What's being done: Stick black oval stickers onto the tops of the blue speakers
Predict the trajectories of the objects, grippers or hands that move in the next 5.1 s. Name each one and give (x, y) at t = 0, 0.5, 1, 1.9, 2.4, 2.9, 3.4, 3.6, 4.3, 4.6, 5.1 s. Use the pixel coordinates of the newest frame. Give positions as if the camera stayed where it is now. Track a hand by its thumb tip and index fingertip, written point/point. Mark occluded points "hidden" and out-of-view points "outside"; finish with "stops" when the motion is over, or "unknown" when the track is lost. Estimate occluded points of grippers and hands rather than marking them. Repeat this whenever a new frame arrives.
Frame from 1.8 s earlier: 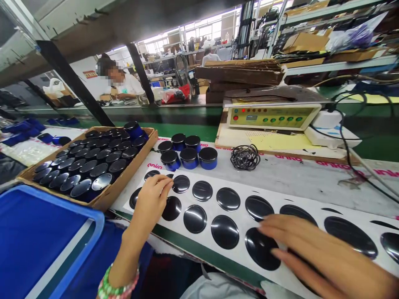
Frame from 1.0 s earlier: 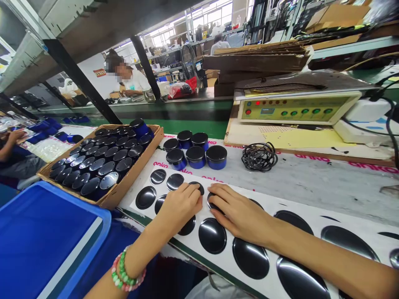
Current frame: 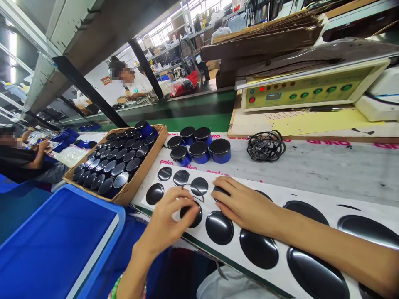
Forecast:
bunch of peeled black trim rings: (193, 194) (195, 198) (178, 207) hidden hidden hidden hidden hidden hidden hidden (211, 195)
left hand: (190, 207)/(195, 205) (194, 211)/(201, 202) (178, 211)/(172, 220) (236, 194)/(237, 191) (239, 197)/(237, 194) (211, 208)/(216, 195) (229, 230)/(231, 211) (232, 232)/(233, 218) (266, 196)/(270, 194) (267, 197)/(267, 192) (218, 174)/(211, 185)
right hand: (219, 202)/(215, 201) (218, 201)/(214, 198) (218, 203)/(214, 201) (266, 213)/(256, 215) (262, 210)/(256, 211) (263, 211)/(259, 212) (277, 263)/(258, 234) (275, 264)/(256, 234) (310, 239)/(290, 218) (306, 237)/(286, 216) (305, 236)/(286, 215)

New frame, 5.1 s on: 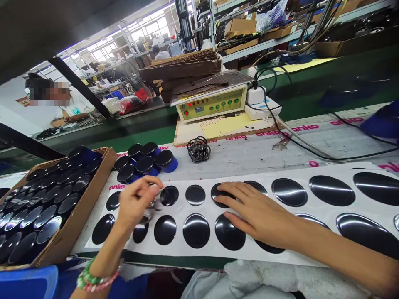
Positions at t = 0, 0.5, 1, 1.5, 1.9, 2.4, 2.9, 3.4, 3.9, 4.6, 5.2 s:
bunch of peeled black trim rings: (148, 208) (160, 206) (172, 205) (184, 204) (182, 204) (179, 204) (226, 249) (207, 246) (138, 200) (230, 213) (225, 216)
left hand: (153, 185)/(149, 197) (200, 221)/(204, 215) (197, 226)/(201, 225) (186, 198)/(198, 178) (227, 188)/(242, 191) (180, 188)/(174, 192) (219, 229)/(245, 232) (219, 234)/(233, 233) (151, 170)/(145, 158) (245, 193)/(254, 197) (238, 198)/(244, 201)
right hand: (227, 212)/(215, 201) (227, 212)/(215, 201) (227, 212)/(215, 200) (242, 202)/(229, 192) (262, 212)/(249, 196) (259, 212)/(246, 197) (280, 237)/(271, 209) (277, 237)/(267, 209) (271, 243)/(260, 217) (274, 221)/(265, 199) (273, 220)/(265, 198)

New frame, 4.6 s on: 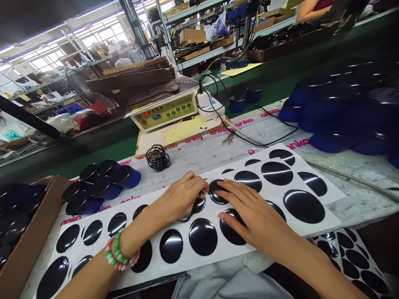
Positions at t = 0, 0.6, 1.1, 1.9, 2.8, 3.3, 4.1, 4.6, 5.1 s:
bunch of peeled black trim rings: (186, 215) (180, 220) (181, 221) (157, 216) (174, 274) (176, 268) (34, 216) (85, 274) (135, 154)
black oval sticker: (171, 246) (171, 246) (171, 246) (171, 246) hidden hidden (77, 210) (112, 290) (141, 270)
left hand: (199, 192)/(206, 194) (191, 199)/(197, 200) (191, 200)/(202, 201) (160, 191)/(153, 193) (193, 227)/(204, 233) (193, 240)/(202, 241) outside/(29, 196) (42, 202)/(70, 233) (106, 138)/(121, 146)
right hand: (222, 210)/(215, 193) (222, 210)/(215, 192) (221, 211)/(214, 193) (221, 212)/(214, 194) (236, 217)/(230, 198) (236, 218)/(229, 199) (236, 218)/(230, 200) (156, 280)/(150, 250) (159, 282)/(151, 286)

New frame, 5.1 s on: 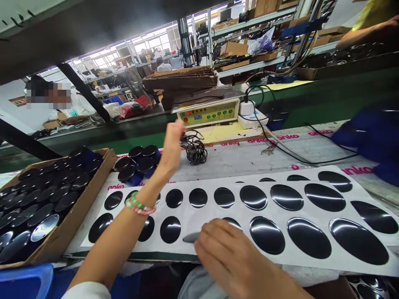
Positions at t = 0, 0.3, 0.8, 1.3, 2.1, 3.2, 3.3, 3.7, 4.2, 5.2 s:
bunch of peeled black trim rings: (190, 143) (202, 150) hidden hidden hidden hidden hidden hidden hidden hidden
black oval sticker: (193, 238) (194, 241) (198, 242) (198, 242) (198, 242) (198, 242) (198, 242) (198, 242) (193, 252) hidden
small bunch of black trim rings: hidden hidden hidden hidden hidden hidden hidden (153, 179) (173, 214) hidden
left hand: (173, 125)/(181, 133) (200, 155)/(205, 145) (195, 164)/(194, 136) (158, 125)/(154, 108) (220, 176)/(226, 178) (249, 190)/(264, 198) (243, 192)/(256, 198) (163, 153)/(165, 157) (186, 193)/(180, 186) (268, 221)/(274, 221)
right hand: (207, 254)/(197, 256) (193, 272)/(197, 271) (198, 162)/(193, 147) (197, 161)/(196, 152) (194, 148)/(190, 148) (282, 220)/(273, 194) (282, 219)/(273, 193) (285, 217)/(274, 194) (190, 243)/(197, 238) (296, 216)/(292, 205)

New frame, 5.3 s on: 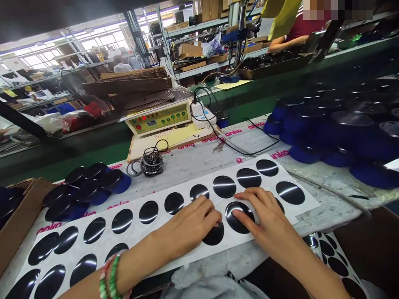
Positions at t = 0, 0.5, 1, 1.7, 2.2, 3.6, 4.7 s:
thin black trim ring: hidden hidden hidden hidden (379, 218) outside hidden
left hand: (212, 220)/(220, 219) (212, 233)/(211, 231) (186, 187)/(179, 188) (228, 186)/(233, 180) (227, 187)/(234, 179) (231, 178)/(236, 174) (208, 192)/(211, 190)
right hand: (237, 207)/(235, 197) (237, 207)/(234, 197) (229, 217)/(233, 200) (240, 207)/(240, 212) (398, 216)/(354, 213) (383, 184)/(370, 202) (228, 183)/(230, 180)

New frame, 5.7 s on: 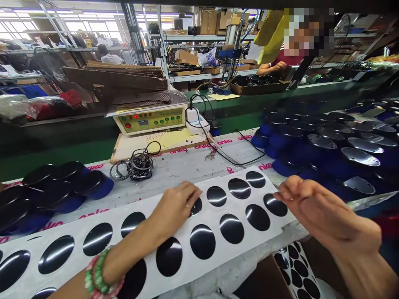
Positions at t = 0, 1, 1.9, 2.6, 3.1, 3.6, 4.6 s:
white sheet of black oval stickers: (152, 239) (152, 239) (152, 239) (152, 239) (152, 239) (152, 240) (152, 230)
left hand: (197, 190)/(198, 193) (148, 141)/(156, 154) (140, 151)/(147, 143) (241, 240)/(240, 208) (242, 245)/(241, 210) (250, 260)/(242, 230) outside/(91, 275)

